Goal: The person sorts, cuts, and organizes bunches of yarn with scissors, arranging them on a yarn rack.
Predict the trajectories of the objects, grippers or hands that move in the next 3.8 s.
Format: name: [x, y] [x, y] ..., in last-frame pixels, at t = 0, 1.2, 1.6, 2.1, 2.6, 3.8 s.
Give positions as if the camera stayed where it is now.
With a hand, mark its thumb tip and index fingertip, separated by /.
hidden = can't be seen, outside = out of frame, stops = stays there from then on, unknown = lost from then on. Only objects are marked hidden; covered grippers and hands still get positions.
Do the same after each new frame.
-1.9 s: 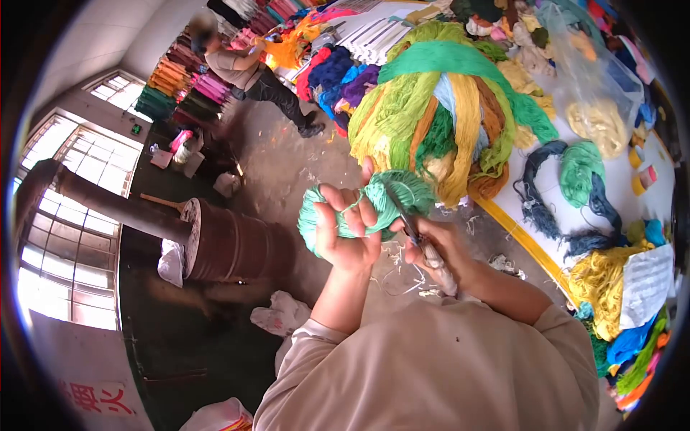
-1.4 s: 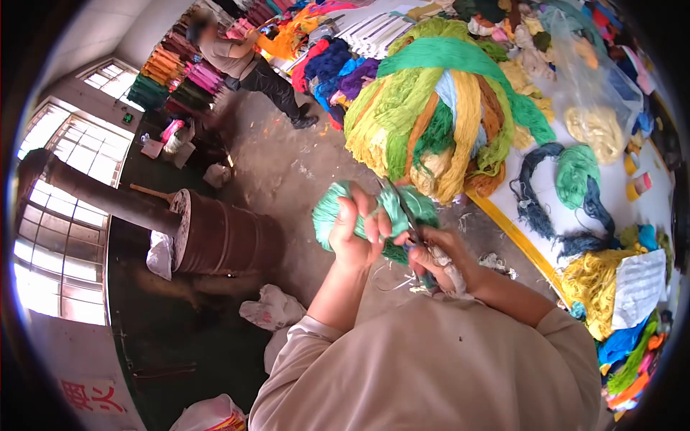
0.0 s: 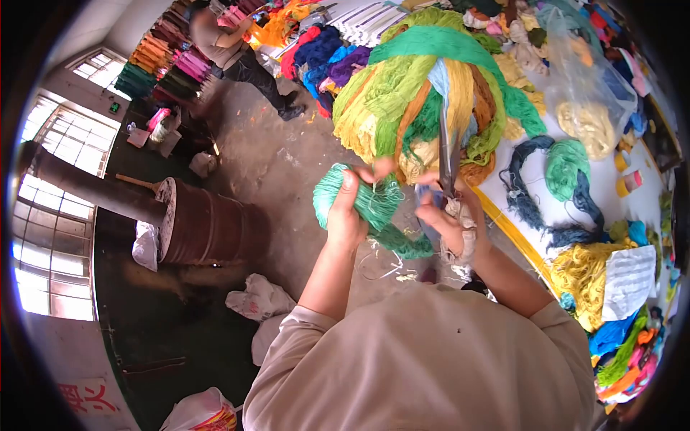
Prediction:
mint green yarn skein: [361, 200] [346, 208] [379, 210] [341, 210] [346, 215] [326, 207]
scissors with cloth-wrapped handle: [448, 192] [480, 206] [466, 202] [426, 230] [415, 236] [521, 260]
left hand: [348, 172]/[375, 176] [365, 192]/[378, 164] [410, 207]/[403, 154] [282, 183]/[333, 141] [289, 182]/[335, 145] [327, 182]/[359, 170]
right hand: [416, 212]/[418, 185] [460, 221]/[472, 173] [443, 227]/[438, 159] [434, 245]/[417, 232] [416, 261]/[402, 243] [520, 257]/[520, 249]

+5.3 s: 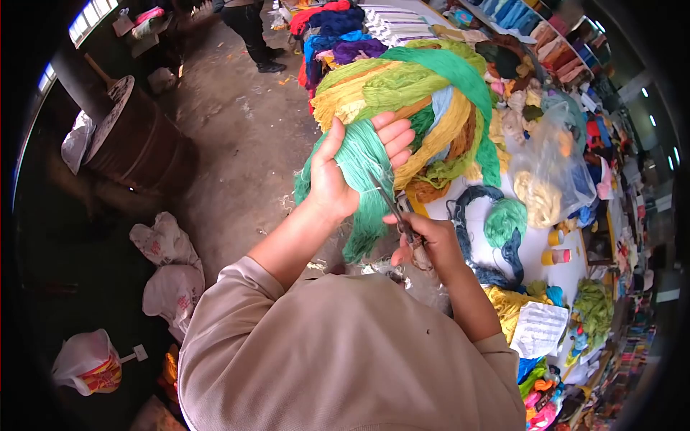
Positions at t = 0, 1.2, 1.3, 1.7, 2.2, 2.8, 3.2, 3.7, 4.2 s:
mint green yarn skein: hidden [359, 179] [340, 168] [401, 186] [341, 161] [337, 154] [352, 167] [378, 181] [372, 161]
scissors with cloth-wrapped handle: [403, 224] [463, 217] [458, 245] [464, 208] [446, 201] [395, 217] [406, 210] [441, 213] [445, 245]
right hand: [389, 254]/[394, 214] [435, 231]/[440, 207] [449, 258]/[455, 236] [414, 230]/[459, 169] [416, 221]/[435, 176] [399, 228]/[381, 221] [390, 234]/[385, 208] [423, 212]/[421, 191] [430, 259]/[421, 245]

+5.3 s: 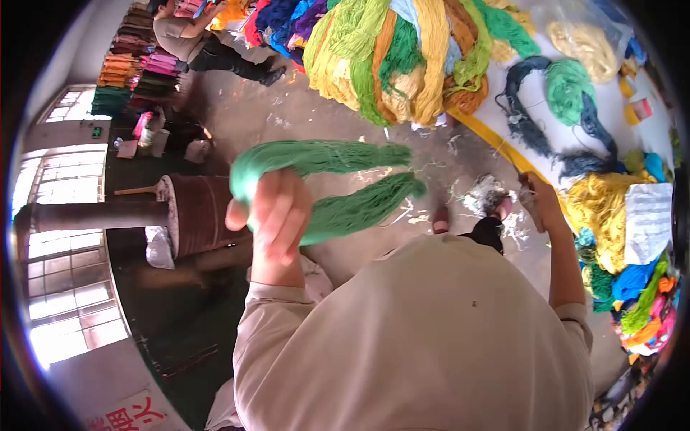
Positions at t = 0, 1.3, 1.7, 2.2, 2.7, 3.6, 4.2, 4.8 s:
mint green yarn skein: [291, 172] [217, 300] [218, 291] [225, 286] [230, 289] [241, 296] [253, 287] [231, 267]
scissors with cloth-wrapped handle: [526, 192] [312, 227] [389, 205] [394, 217] [389, 214] [402, 220] [421, 162] [474, 144]
left hand: [223, 222]/[254, 226] [162, 368]/[177, 377] [169, 344]/[185, 357] [168, 345]/[182, 359] [167, 351]/[182, 365] [170, 364]/[186, 380] [175, 350]/[190, 368] [178, 379]/[196, 399]
right hand: [527, 187]/[524, 179] [331, 258]/[305, 245] [400, 229]/[378, 219] [406, 235]/[384, 225] [400, 232]/[382, 226] [411, 246]/[391, 233] [399, 198]/[396, 172] [465, 162]/[453, 144]

